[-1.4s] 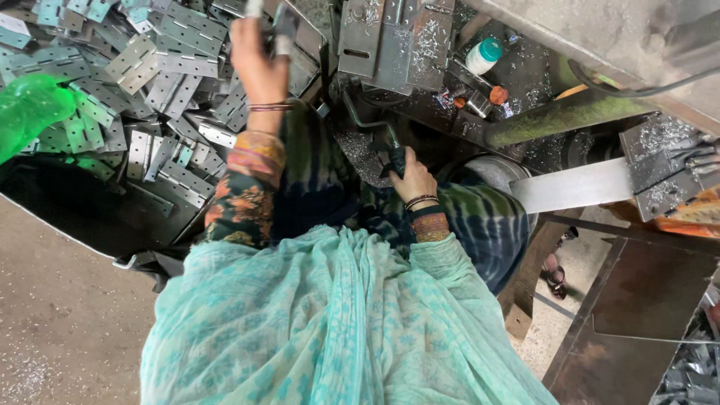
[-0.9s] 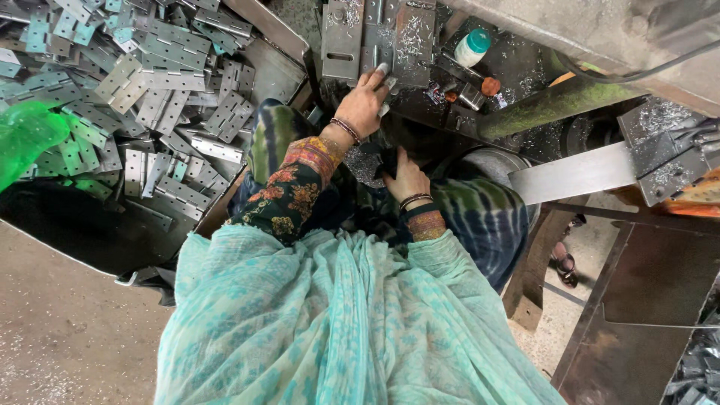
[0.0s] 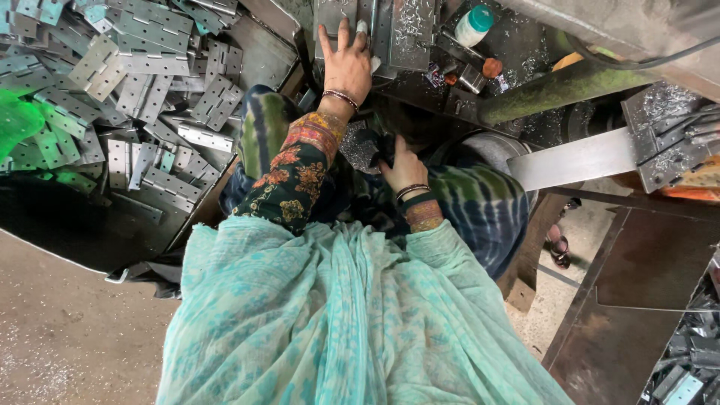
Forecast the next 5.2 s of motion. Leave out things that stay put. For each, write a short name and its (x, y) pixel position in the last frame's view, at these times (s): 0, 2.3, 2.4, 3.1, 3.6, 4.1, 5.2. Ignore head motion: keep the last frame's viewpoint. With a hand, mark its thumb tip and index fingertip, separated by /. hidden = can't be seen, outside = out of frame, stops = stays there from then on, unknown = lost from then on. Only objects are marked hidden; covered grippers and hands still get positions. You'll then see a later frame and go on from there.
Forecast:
bent metal lever with black grip: (382, 143) (374, 153) (370, 152) (381, 133) (386, 120) (387, 132) (377, 155)
steel hinge: (369, 39) hidden hidden (376, 46) (391, 20) (394, 66) (374, 35)
right hand: (381, 161)/(401, 132) (369, 171)/(388, 147) (368, 169)/(388, 145) (375, 159)/(394, 133) (379, 142)/(398, 119) (418, 92)/(428, 80) (373, 173)/(393, 147)

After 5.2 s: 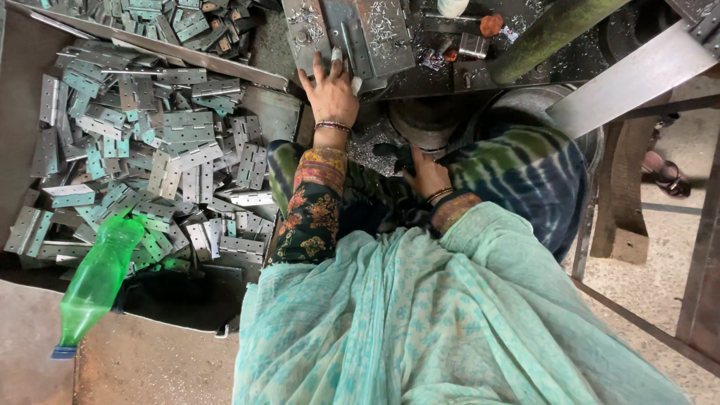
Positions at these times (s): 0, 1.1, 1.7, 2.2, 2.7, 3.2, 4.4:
bent metal lever with black grip: (398, 153) (402, 150) (402, 145) (379, 140) (375, 142) (373, 140) (386, 144)
steel hinge: (352, 51) (351, 29) (340, 12) hidden hidden hidden hidden
steel hinge: hidden hidden hidden hidden hidden (232, 164) (342, 71)
left hand: (352, 83)/(344, 65) (331, 54)/(333, 35) (336, 52)/(334, 25) (245, 170)/(237, 160) (252, 174)/(233, 161) (249, 162)/(229, 152) (343, 94)/(338, 85)
right hand: (402, 170)/(412, 140) (406, 170)/(417, 139) (406, 166)/(414, 133) (394, 169)/(402, 136) (391, 171)/(399, 138) (389, 171)/(395, 137) (393, 166)/(402, 131)

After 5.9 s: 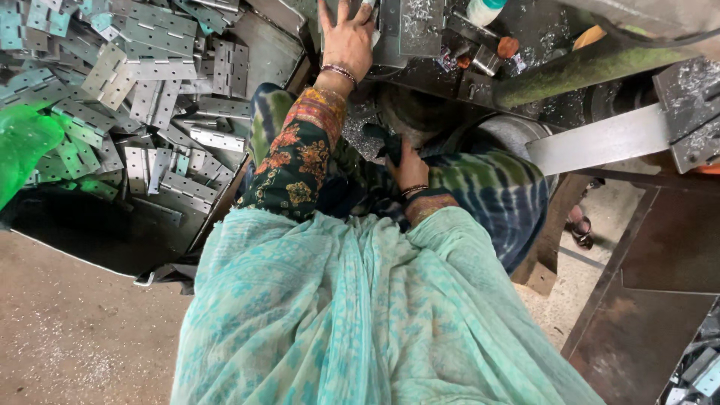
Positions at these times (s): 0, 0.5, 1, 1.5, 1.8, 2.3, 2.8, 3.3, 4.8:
bent metal lever with black grip: (388, 143) (379, 149) (382, 146) (384, 135) (389, 134) (392, 118) (378, 105) (382, 130) (380, 143)
steel hinge: hidden hidden hidden outside (379, 34) (386, 52) (376, 37) (369, 16) hidden
left hand: (361, 38)/(366, 22) (353, 22)/(358, 11) outside (358, 11)/outside (364, 70)/(361, 50) (366, 72)/(366, 57) (343, 40)/(334, 4) (367, 50)/(359, 35) (352, 21)/(355, 12)
right hand: (384, 161)/(403, 137) (376, 159)/(398, 135) (379, 158)/(399, 143) (381, 158)/(401, 140) (385, 154)/(406, 136) (399, 121)/(413, 102) (397, 73)/(394, 56) (382, 149)/(398, 117) (377, 163)/(395, 132)

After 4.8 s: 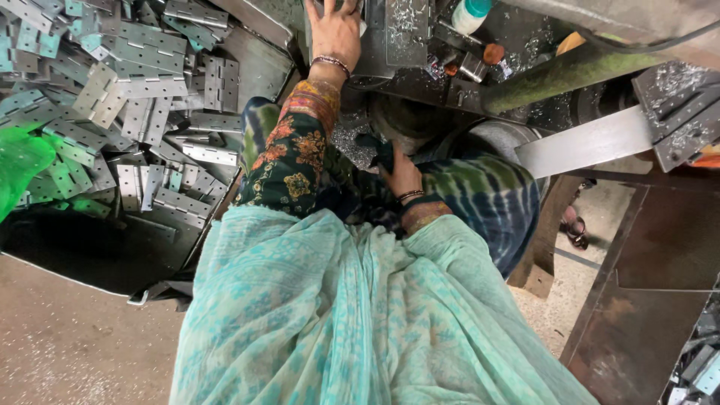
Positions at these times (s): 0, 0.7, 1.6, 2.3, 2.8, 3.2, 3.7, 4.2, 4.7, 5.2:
bent metal lever with black grip: (381, 150) (386, 149) (381, 126) (381, 126) (389, 135) (385, 135) (379, 135) (375, 139) (385, 120) (418, 144)
steel hinge: hidden hidden hidden (235, 74) (387, 47) (372, 34) (357, 18) (355, 14) (348, 13) outside
left hand: (352, 32)/(355, 22) (357, 11)/(358, 2) (227, 127)/(236, 105) (240, 79)/(224, 52) (381, 82)/(379, 57) (369, 51)/(368, 41) (364, 45)/(359, 32) (354, 50)/(352, 38) (349, 45)/(352, 25) (337, 36)/(346, 18)
right hand: (379, 169)/(397, 138) (385, 165)/(403, 135) (384, 162)/(400, 131) (386, 161)/(403, 130) (386, 159)/(405, 127) (384, 161)/(401, 132) (378, 156)/(394, 130) (372, 162)/(388, 139) (378, 158)/(395, 121) (393, 196)/(423, 152)

